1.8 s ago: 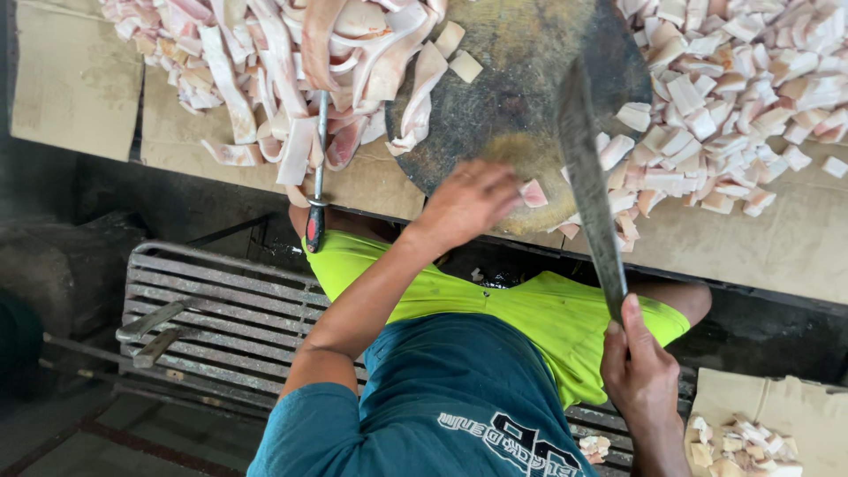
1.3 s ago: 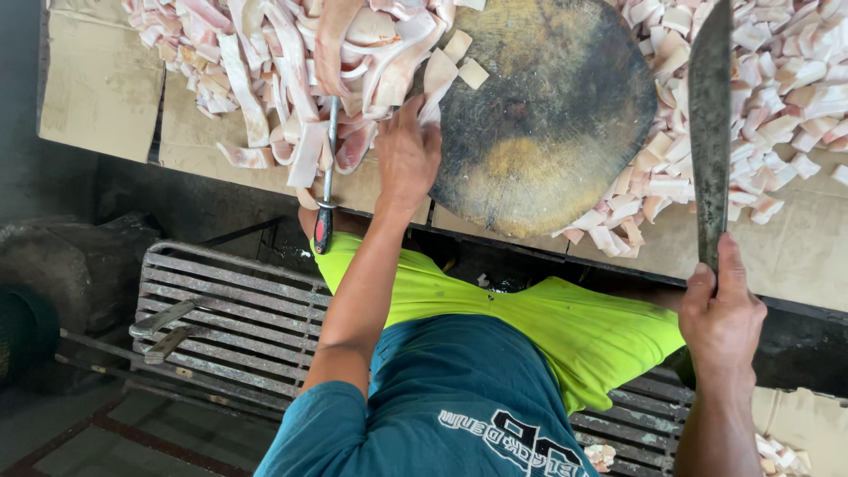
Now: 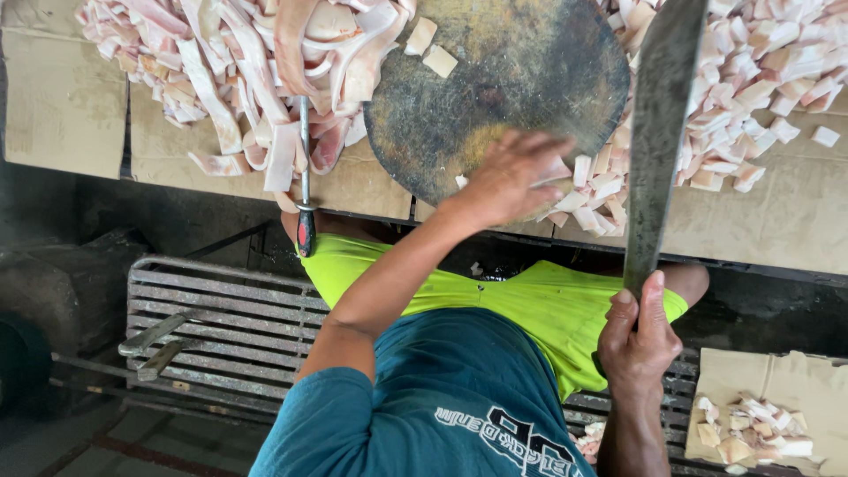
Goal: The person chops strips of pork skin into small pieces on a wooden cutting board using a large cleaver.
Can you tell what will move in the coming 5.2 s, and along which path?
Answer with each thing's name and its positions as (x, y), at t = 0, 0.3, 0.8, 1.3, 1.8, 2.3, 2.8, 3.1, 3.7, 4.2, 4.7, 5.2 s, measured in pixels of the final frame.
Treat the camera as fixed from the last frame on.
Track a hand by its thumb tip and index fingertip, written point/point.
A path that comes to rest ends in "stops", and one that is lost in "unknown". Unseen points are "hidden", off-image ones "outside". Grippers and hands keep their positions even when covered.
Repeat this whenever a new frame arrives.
large cleaver: (659, 146) (624, 151) (613, 147) (581, 160) (527, 178) (515, 185) (495, 197) (561, 167) (538, 171) (653, 136) (676, 128) (648, 146)
pale pink pork skin strip: (546, 172) (514, 174) (505, 178) (502, 180) (496, 183) (488, 185) (482, 190) (477, 190) (473, 188) hidden hidden hidden
left hand: (552, 194)/(562, 143) (482, 201)/(481, 171) (460, 204)/(471, 186) (467, 211)/(475, 194) (472, 213)/(476, 198) (474, 215)/(477, 199) (475, 213)/(474, 201) (474, 216)/(468, 199) (464, 214)/(457, 198) (386, 51)/(383, 4) unknown
right hand: (631, 296)/(663, 273) (629, 293)/(643, 280) (617, 291)/(636, 271) (605, 293)/(615, 273) (580, 298)/(581, 278) (572, 304)/(577, 276) (558, 308)/(555, 274) (587, 312)/(602, 280) (569, 305)/(581, 269) (672, 250)/(691, 225) (646, 264)/(675, 229) (619, 282)/(650, 246)

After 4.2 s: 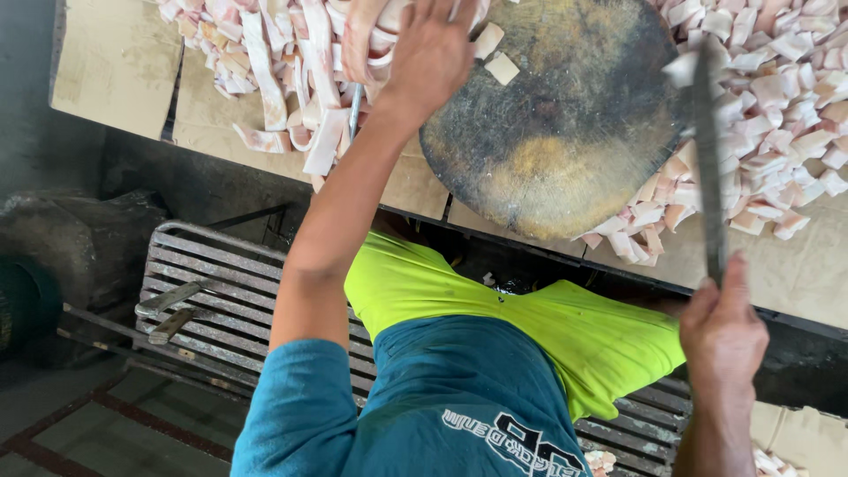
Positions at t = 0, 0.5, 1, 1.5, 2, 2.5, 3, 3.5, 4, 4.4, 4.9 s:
large cleaver: (709, 166) (735, 162) (702, 176) (654, 177) (674, 182) (619, 168) (617, 169) (614, 167) (601, 174) (589, 180) (578, 184)
pink and white pork skin strip: hidden hidden hidden (467, 78) (592, 177) (581, 187) (589, 191) (591, 191) (587, 194) (578, 194) (569, 198)
wide cream pork skin strip: hidden hidden (502, 51) (491, 79) (506, 62) stops
right hand: (710, 283)/(734, 261) (681, 293)/(716, 263) (650, 307)/(688, 276) (623, 290)/(643, 253) (644, 307)/(683, 274) (632, 311)/(644, 273) (643, 311)/(655, 272) (630, 307)/(640, 269) (631, 311)/(643, 272) (624, 309)/(630, 285) (615, 323)/(621, 285)

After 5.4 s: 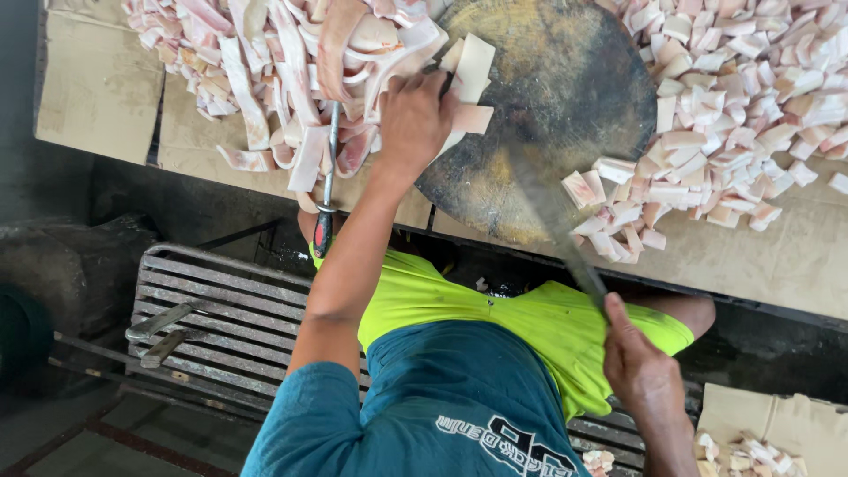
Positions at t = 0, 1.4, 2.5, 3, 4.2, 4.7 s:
large cleaver: (554, 219) (735, 159) (593, 187) (604, 178) (540, 193) (528, 201)
wide cream pork skin strip: (469, 77) (577, 192) (530, 211) (535, 210) (529, 209) (518, 216)
curved tan pork skin strip: (466, 118) (469, 80) stops
left hand: (452, 94)/(440, 71) (553, 218)/(548, 193) (490, 242)/(504, 214) (506, 247)/(513, 225) (523, 240)/(519, 223) (521, 248)/(515, 225)
right hand: (614, 330)/(616, 295) (660, 324)/(688, 293) (618, 318)/(628, 282) (626, 322)/(638, 291) (583, 319)/(586, 280) (580, 327)/(585, 287)

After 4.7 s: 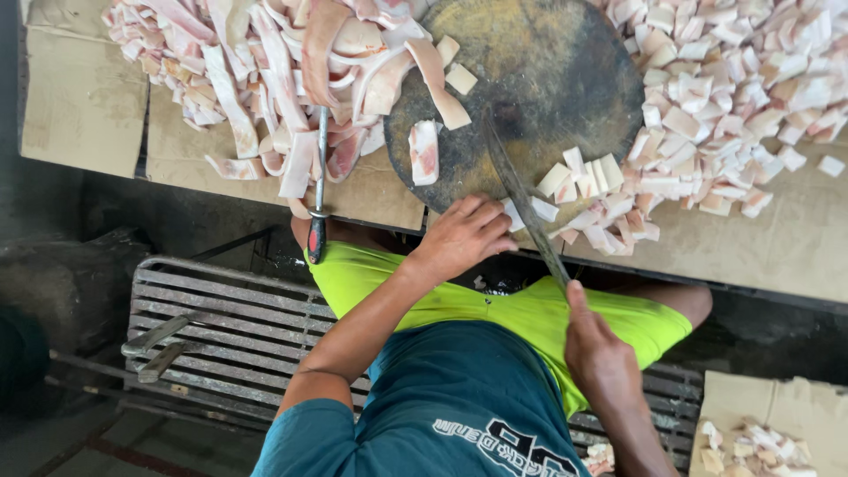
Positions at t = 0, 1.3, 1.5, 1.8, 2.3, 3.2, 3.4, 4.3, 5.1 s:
large cleaver: (519, 199) (681, 164) (687, 167) (631, 168) (615, 176) (566, 191) (628, 172) (579, 209) (613, 176)
short fatty pork skin piece: (424, 152) (424, 152) (424, 152) (424, 152) (424, 152) (424, 152) (424, 152) (424, 152) (478, 174)
wide white pork skin strip: (386, 85) (469, 83) (556, 169) (562, 189) (557, 195) (546, 206) (544, 205) (522, 208) (522, 208)
left hand: (515, 246)/(507, 224) (449, 98)/(461, 81) (524, 178)/(534, 155) (531, 219)/(532, 179) (534, 218)/(538, 181) (507, 236)/(516, 214) (501, 231)/(515, 219) (488, 222)/(499, 202) (459, 201)/(461, 169)
right hand: (577, 323)/(580, 283) (647, 295)/(678, 256) (639, 307)/(678, 271) (635, 305)/(660, 275) (643, 315)/(655, 280) (606, 313)/(613, 276) (637, 326)/(663, 301) (602, 346)/(618, 313) (632, 305)/(652, 271)

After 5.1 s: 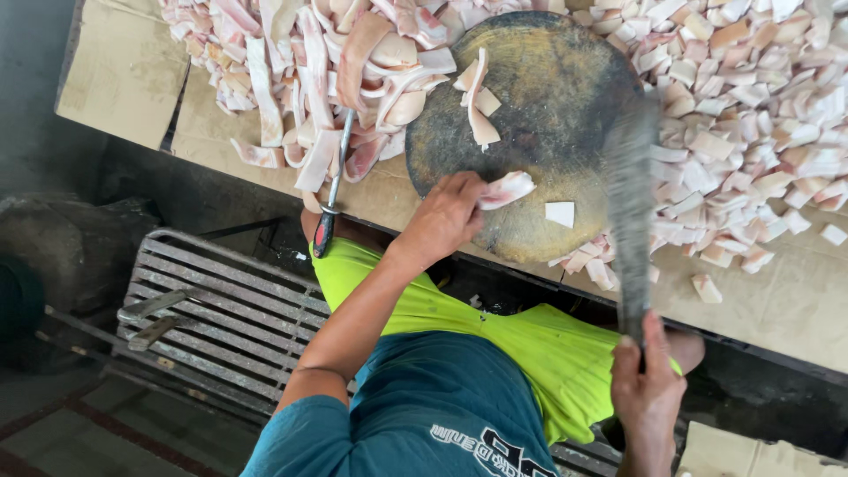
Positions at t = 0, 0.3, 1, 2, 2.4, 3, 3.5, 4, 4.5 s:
large cleaver: (632, 212) (660, 202) (598, 216) (607, 221) (629, 220) (701, 181) (673, 202) (645, 208) (669, 206)
curved tan pork skin strip: (476, 99) (476, 99) (476, 99) (476, 99) (476, 99) (474, 48) (582, 219) (564, 226) (551, 231)
short fatty pork skin piece: (504, 191) (539, 200) (571, 225) (568, 229) (558, 229) hidden hidden hidden hidden
left hand: (481, 214)/(488, 184) (520, 224)/(530, 196) (555, 245)/(561, 227) (556, 256)/(558, 234) (541, 233)/(543, 220) (481, 67)/(478, 63) (541, 244)/(563, 226) (537, 249)/(543, 231) (530, 248)/(531, 237)
right hand: (635, 338)/(658, 309) (650, 324)/(669, 294) (619, 351)/(629, 317) (618, 362)/(630, 340) (631, 361)/(656, 337) (679, 319)/(723, 295) (635, 346)/(667, 319) (645, 354)/(665, 327) (654, 357)/(680, 334)

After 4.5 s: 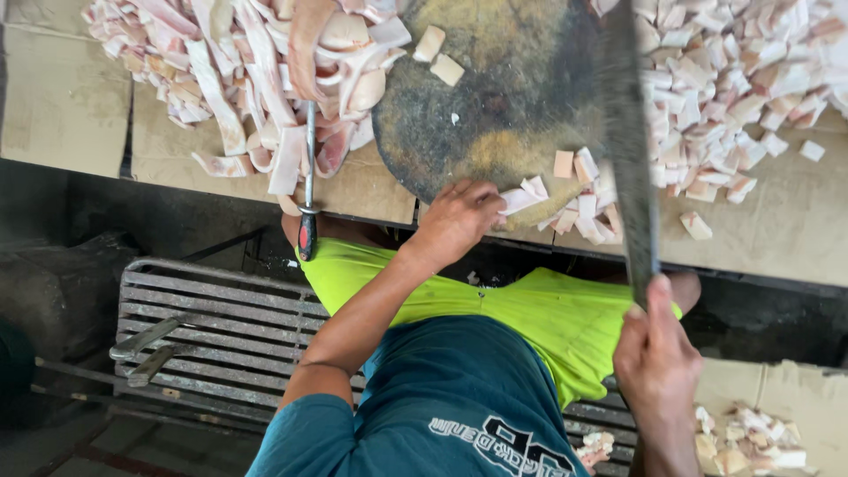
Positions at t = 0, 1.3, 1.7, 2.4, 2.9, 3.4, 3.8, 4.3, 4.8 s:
large cleaver: (629, 152) (556, 186) (658, 120) (608, 173) (582, 168) (581, 165) (554, 181) (551, 186) (565, 175)
long white pork skin strip: hidden (373, 36) (360, 41) (546, 182) (530, 189) (521, 191) (515, 197) stops
left hand: (500, 219)/(499, 208) (347, 97)/(332, 67) (341, 79)/(331, 41) (502, 208)/(525, 174) (476, 230)/(494, 201) (474, 229)/(489, 210) (479, 227)/(495, 208) (484, 227)/(498, 208) (488, 224)/(500, 206)
right hand: (636, 307)/(658, 281) (615, 298)/(616, 269) (655, 257)/(676, 224) (609, 291)/(636, 259) (615, 292)/(626, 256) (615, 298)/(622, 264) (601, 299)/(606, 263) (595, 304)/(599, 269) (596, 312)/(608, 279)

